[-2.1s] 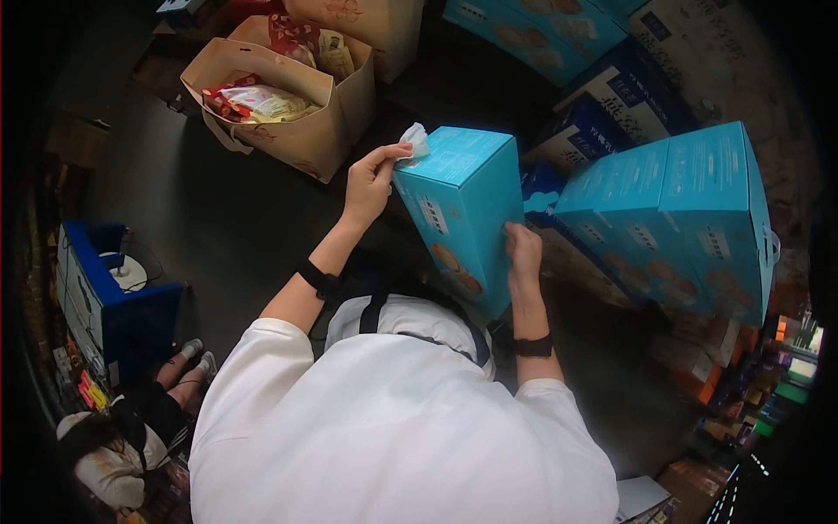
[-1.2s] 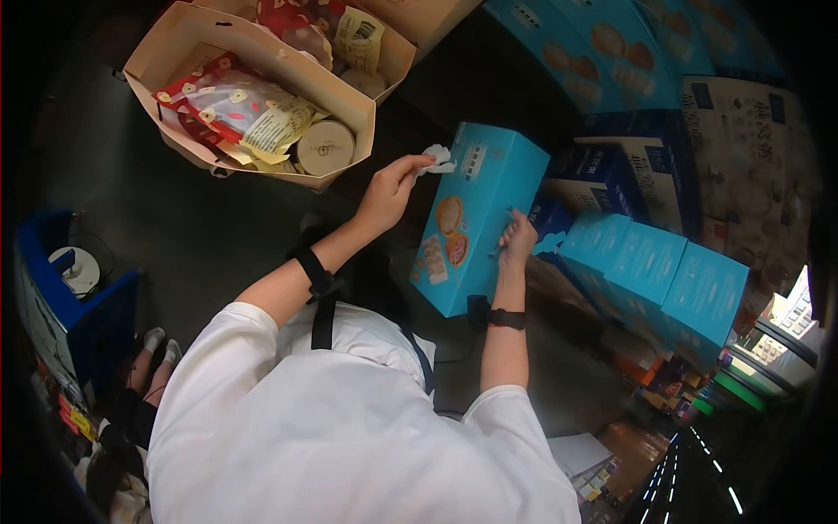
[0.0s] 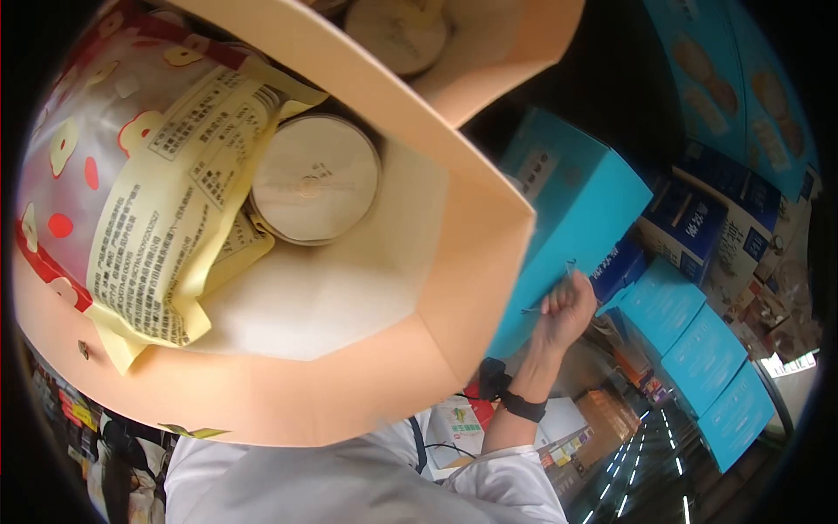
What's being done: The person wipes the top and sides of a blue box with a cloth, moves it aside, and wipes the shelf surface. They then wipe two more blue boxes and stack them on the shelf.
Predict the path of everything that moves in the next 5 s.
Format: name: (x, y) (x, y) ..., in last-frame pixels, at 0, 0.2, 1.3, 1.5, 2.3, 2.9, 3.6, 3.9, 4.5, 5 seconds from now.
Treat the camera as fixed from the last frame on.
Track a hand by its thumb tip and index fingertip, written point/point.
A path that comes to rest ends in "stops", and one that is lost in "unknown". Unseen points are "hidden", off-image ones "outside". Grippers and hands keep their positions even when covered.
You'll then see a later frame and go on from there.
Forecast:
turquoise gift box with handle: (566, 216) (574, 219) (580, 245) (579, 252) (567, 258) (552, 264) (555, 269) (544, 268) (555, 267) (532, 256)
white wiping cloth: (568, 198) (571, 192) (531, 249) (575, 180) (485, 312) (503, 309) (524, 304) (486, 346) (442, 327) (381, 307)
left hand: (487, 259)/(517, 239) (546, 259)/(584, 241) (502, 300)/(531, 299) (550, 231)/(587, 228) (465, 354)/(487, 357) (539, 211)/(576, 180) (509, 340)/(530, 345) (474, 369)/(491, 376) (435, 308)/(450, 301) (393, 263)/(401, 271)
right hand: (581, 270)/(573, 295) (600, 284)/(592, 311) (609, 272)/(595, 274) (609, 274)/(593, 270) (611, 273)/(597, 264) (611, 268)/(597, 286) (613, 271)/(597, 290) (612, 269)/(597, 288) (604, 272)/(586, 295) (545, 297)/(524, 309)

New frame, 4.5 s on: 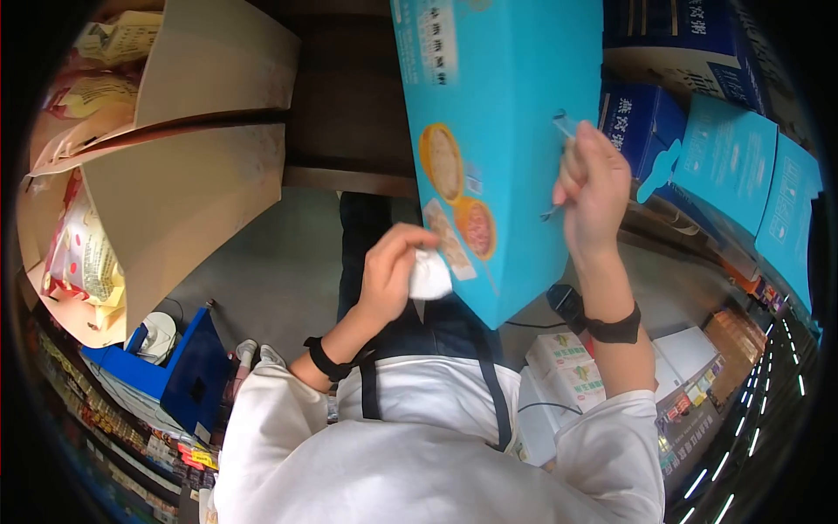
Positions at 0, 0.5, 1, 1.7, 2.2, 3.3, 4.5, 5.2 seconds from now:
turquoise gift box with handle: (504, 144) (452, 142) (448, 226) (483, 293) (591, 395) (591, 280) (624, 112) (624, 112)
white wiping cloth: (428, 274) (397, 274) (379, 339) (370, 375) (499, 521) (602, 373) hidden (711, 367)
left hand: (410, 255)/(428, 241) (388, 225)/(412, 231) (400, 293)/(407, 319) (385, 302)/(414, 346) outside/(556, 511) (540, 412)/(598, 403) unknown
right hand: (584, 119)/(579, 165) (490, 185)/(473, 214) (487, 226)/(474, 213) (524, 474)/(538, 407) (633, 412)/(671, 361) (549, 368)/(668, 317) (616, 282)/(613, 261) (714, 350)/(708, 327)

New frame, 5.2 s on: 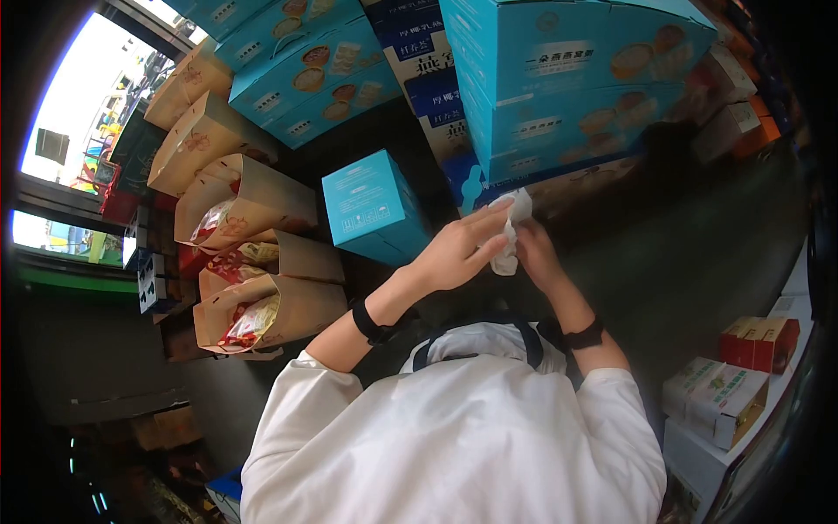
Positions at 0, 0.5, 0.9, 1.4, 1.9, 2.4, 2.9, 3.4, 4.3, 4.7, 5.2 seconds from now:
turquoise gift box with handle: (373, 210) (381, 210) (368, 235) (355, 249) (352, 258) (358, 262) (365, 246) (370, 256) (380, 266) (378, 277) (414, 239)
white wiping cloth: (511, 229) (490, 246) (376, 225) (389, 207) (400, 216) (408, 223) (400, 246) (413, 216) (420, 218) (420, 228) (398, 232)
left hand: (503, 239)/(513, 214) (381, 174)/(359, 157) (362, 215)/(345, 192) (319, 241)/(306, 220) (331, 261)/(314, 233) (341, 255)/(323, 226) (336, 231)/(326, 207) (348, 252)/(332, 223) (367, 259)/(362, 231) (401, 225)/(401, 226) (397, 211)/(397, 223)
right hand: (511, 221)/(496, 220) (487, 235)/(483, 237) (368, 229)/(376, 224) (385, 212)/(395, 208) (394, 221)/(401, 219) (405, 229)/(412, 222) (396, 254)/(404, 243) (409, 222)/(417, 214) (415, 234)/(415, 236) (417, 240)/(415, 242) (402, 247)/(403, 247)

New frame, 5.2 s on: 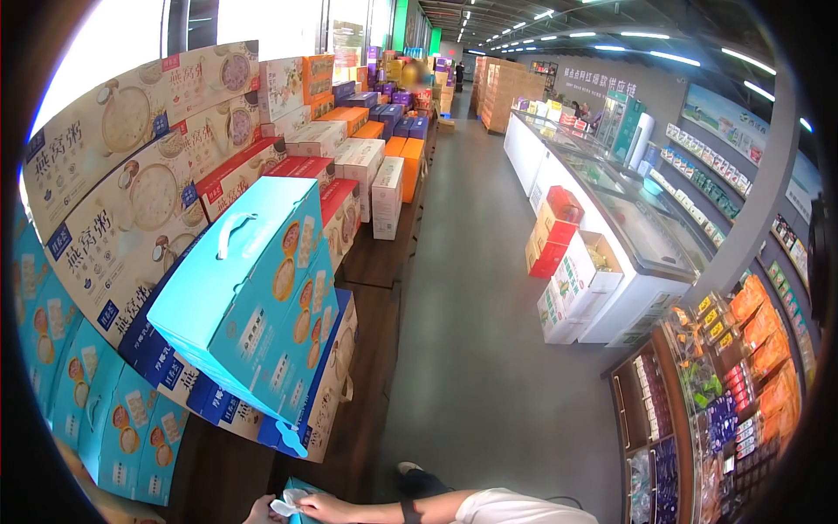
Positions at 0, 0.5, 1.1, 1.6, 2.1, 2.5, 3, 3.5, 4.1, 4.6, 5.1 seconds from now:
turquoise gift box with handle: (301, 498) (297, 506) outside (306, 523) (295, 512) (273, 518) outside outside outside outside outside
white wiping cloth: (288, 503) (302, 513) (334, 465) (332, 454) (306, 504) (281, 515) outside (232, 523) outside outside (218, 506)
left hand: (271, 492)/(280, 499) outside/(291, 523) outside outside outside outside outside outside outside outside outside
right hand: (301, 508)/(302, 508) (314, 523)/(322, 523) (334, 467)/(323, 467) (311, 444)/(307, 456) (304, 509)/(301, 507) outside/(280, 517) outside outside/(227, 520) outside outside (225, 511)/(216, 504)

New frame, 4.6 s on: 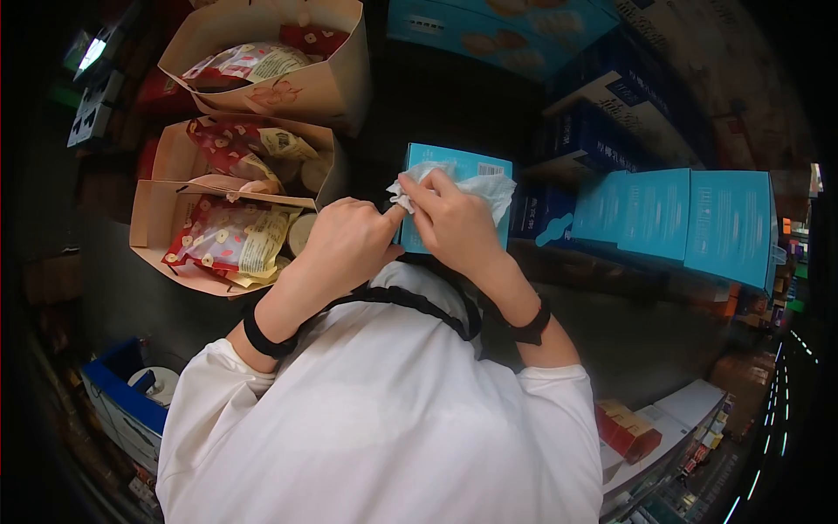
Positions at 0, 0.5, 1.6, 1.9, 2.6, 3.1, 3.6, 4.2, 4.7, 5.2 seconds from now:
turquoise gift box with handle: (458, 196) (458, 207) (482, 219) (505, 228) (501, 231) (501, 232) (469, 226) (474, 232) (466, 228) (454, 218)
white wiping cloth: (452, 187) (495, 153) (553, 276) (536, 274) (491, 236) (513, 225) (474, 203) (466, 202) (460, 207) (458, 218)
left hand: (392, 252)/(401, 206) (393, 250)/(412, 199) (442, 226)/(460, 180) (497, 232)/(530, 183) (497, 231)/(500, 191) (496, 254)/(499, 187) (481, 244)/(454, 161) (489, 259)/(456, 173) (489, 251)/(448, 170) (476, 232)/(433, 157)
right hand: (422, 200)/(409, 177) (492, 165)/(494, 147) (553, 278)/(559, 268) (531, 282)/(537, 273) (477, 247)/(493, 229) (501, 240)/(517, 221) (469, 208)/(475, 193) (467, 213)/(462, 207) (461, 217)/(455, 214) (459, 223)/(454, 217)

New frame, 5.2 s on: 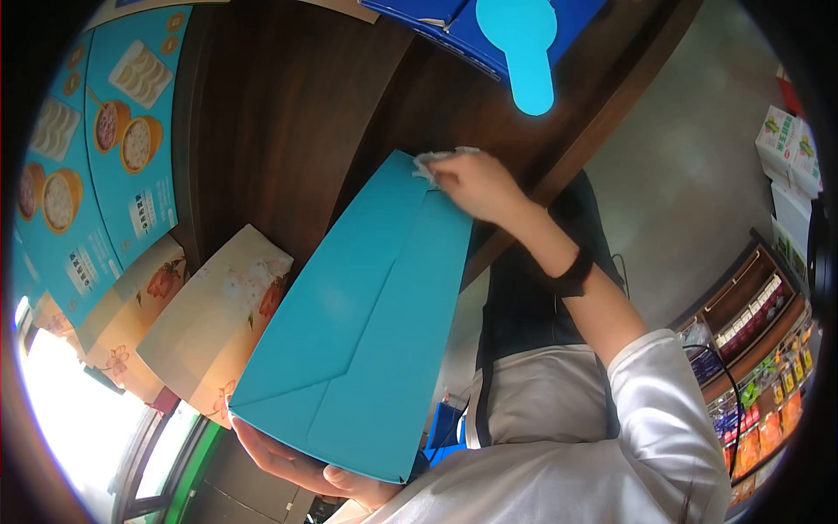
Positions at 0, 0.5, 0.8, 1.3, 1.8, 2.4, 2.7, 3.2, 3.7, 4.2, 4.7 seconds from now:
turquoise gift box with handle: (360, 325) (350, 325) (342, 328) (342, 328) (358, 331) (351, 346) (354, 342) (360, 336) (366, 329) (336, 380) (358, 289)
white wiping cloth: (435, 164) (465, 180) (442, 205) (439, 396) (481, 249) (528, 348) (392, 366) (463, 195) (361, 169) (524, 106) (492, 145)
left hand: (324, 474)/(234, 420) (312, 466)/(224, 409) (317, 458)/(224, 400) (335, 450)/(215, 371) (344, 444)/(214, 379) (341, 447)/(216, 371) unknown
right hand: (442, 170)/(432, 166) (464, 199)/(459, 192) (451, 228)/(424, 212) (455, 436)/(388, 413) (485, 260)/(467, 233) (544, 372)/(488, 351) (423, 405)/(350, 393) (471, 208)/(453, 197) (379, 191)/(368, 184) (543, 129)/(534, 106) (497, 192)/(495, 187)

